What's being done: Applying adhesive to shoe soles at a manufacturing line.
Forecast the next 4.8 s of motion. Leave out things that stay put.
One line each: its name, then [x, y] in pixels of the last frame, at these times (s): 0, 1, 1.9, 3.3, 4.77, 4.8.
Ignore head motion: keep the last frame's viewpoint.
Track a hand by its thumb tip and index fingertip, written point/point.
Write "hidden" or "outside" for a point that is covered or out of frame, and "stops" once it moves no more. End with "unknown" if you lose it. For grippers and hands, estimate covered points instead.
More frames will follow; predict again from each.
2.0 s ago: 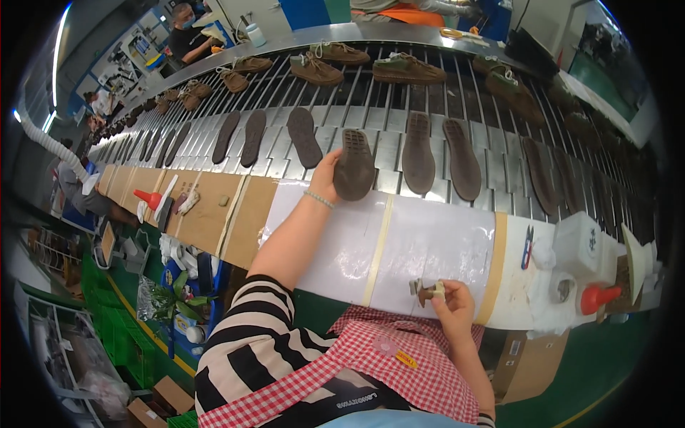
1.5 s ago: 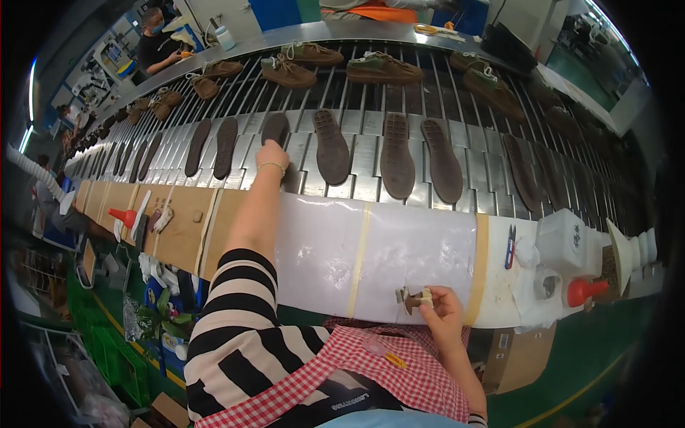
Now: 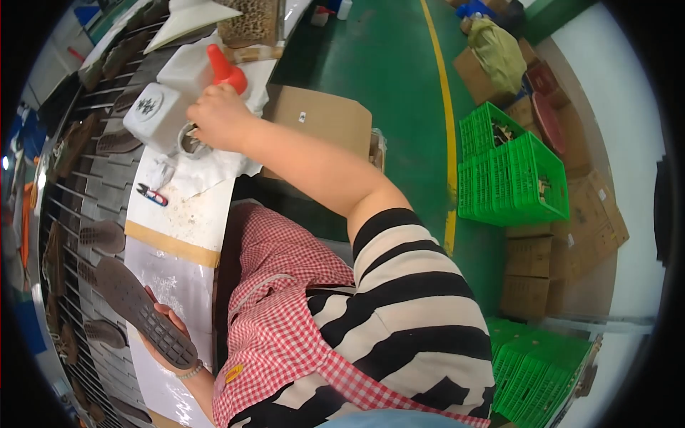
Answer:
dark brown shoe sole: [144, 312] [160, 307] [138, 313] [139, 330] [155, 309] [155, 309]
small glue brush with taped handle: [196, 134] [143, 283] [178, 342] [200, 343] [161, 261] [161, 262]
left hand: [139, 325]/[141, 292] [174, 310]/[179, 285] [151, 307]/[158, 281] [147, 311]/[146, 282] [166, 312]/[174, 286] [166, 313]/[175, 287]
right hand: [200, 133]/[200, 122] [163, 263]/[129, 269] [193, 324]/[166, 332] [216, 342]/[187, 322] [173, 252]/[149, 234] [173, 252]/[148, 234]

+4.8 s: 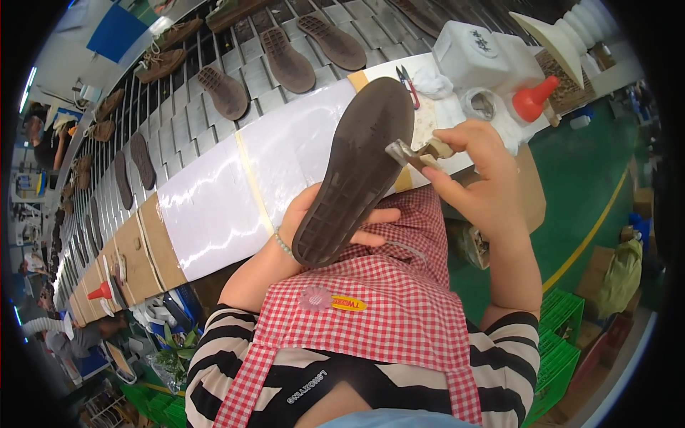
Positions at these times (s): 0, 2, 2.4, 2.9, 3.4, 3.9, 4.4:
dark brown shoe sole: [354, 171] [355, 157] [356, 161] [356, 166] [361, 176] [364, 179] [341, 156]
small glue brush with taped handle: [417, 155] [352, 191] [329, 228] [328, 247] [331, 259] [333, 242] [343, 234]
left hand: [328, 176]/[373, 173] [316, 154]/[361, 141] [314, 152]/[361, 138] [319, 151]/[362, 144] [327, 161]/[361, 153] [336, 167]/[367, 158] [296, 147]/[338, 128]
right hand: [436, 164]/[446, 131] [385, 200]/[378, 162] [364, 237]/[340, 216] [361, 252]/[334, 236] [365, 264]/[340, 253] [367, 248]/[345, 232] [359, 248]/[363, 212]

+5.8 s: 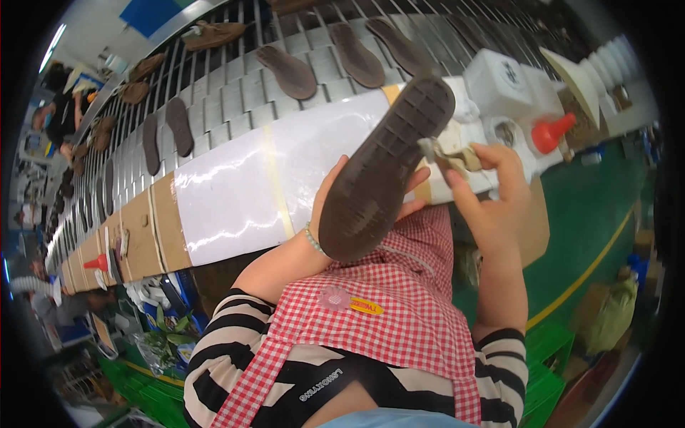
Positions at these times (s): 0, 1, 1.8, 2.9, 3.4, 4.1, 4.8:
dark brown shoe sole: [384, 169] [252, 90] stops
dark brown shoe sole: [180, 126] [172, 117] [259, 115] [359, 166] [386, 198] [374, 224] [355, 237]
small glue brush with taped handle: [447, 157] [440, 182] [537, 148] [526, 154] [505, 171] [380, 233] [357, 283]
left hand: [345, 151]/[400, 147] [187, 127]/[170, 129] [225, 128]/[262, 95] [324, 155]/[362, 142] [361, 174]/[396, 167] [356, 185]/[400, 186] [361, 184]/[394, 187]
right hand: [453, 180]/[473, 151] [450, 200]/[464, 170] [542, 156]/[553, 140] [534, 160]/[543, 149] [515, 192]/[531, 159] [411, 245]/[399, 225] [387, 290]/[368, 281]

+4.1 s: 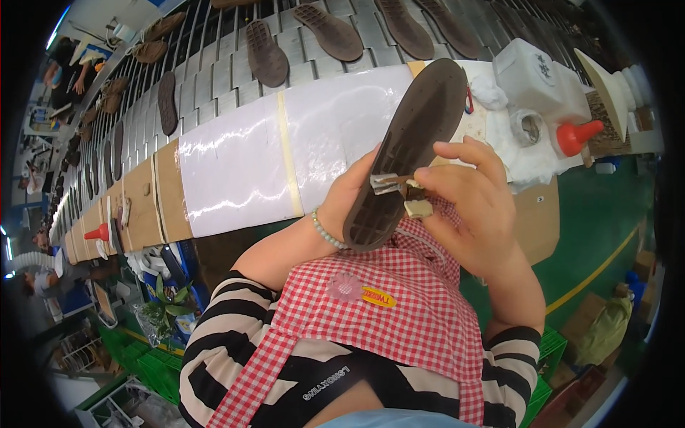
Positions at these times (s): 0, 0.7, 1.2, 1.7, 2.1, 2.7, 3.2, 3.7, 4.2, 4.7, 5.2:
dark brown shoe sole: [407, 153] [400, 161] [398, 155] [396, 151] [401, 155] [409, 158] [400, 138] [310, 128] [322, 147] [379, 142] [400, 144]
small glue brush with taped handle: [401, 188] [373, 241] [415, 217] [407, 221] [424, 201] [466, 166] [532, 131] [536, 127] [546, 143] [471, 152] [377, 190]
left hand: [377, 142]/[422, 147] [381, 142]/[416, 148] [378, 133]/[420, 130] [376, 127]/[423, 126] [380, 136]/[427, 136] [382, 146]/[428, 145] [368, 124]/[414, 122] [268, 111]/[293, 97] [289, 133]/[338, 133] [359, 125]/[400, 125] [372, 129]/[418, 128]
right hand: [431, 206]/[423, 178] [403, 253]/[386, 239] [436, 237]/[440, 203] [417, 243]/[436, 210] [429, 228]/[450, 195] [471, 183]/[495, 158] [529, 145]/[548, 126] [538, 133]/[547, 119] [549, 147]/[559, 137] [485, 181]/[499, 138] [410, 205]/[394, 182]

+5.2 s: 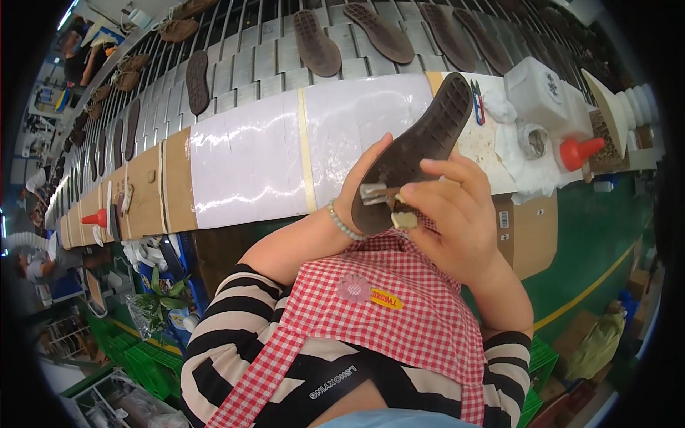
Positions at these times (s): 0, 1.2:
small glue brush with taped handle: [389, 199] [395, 234]
right hand: [418, 216]/[407, 193] [424, 241]/[407, 227]

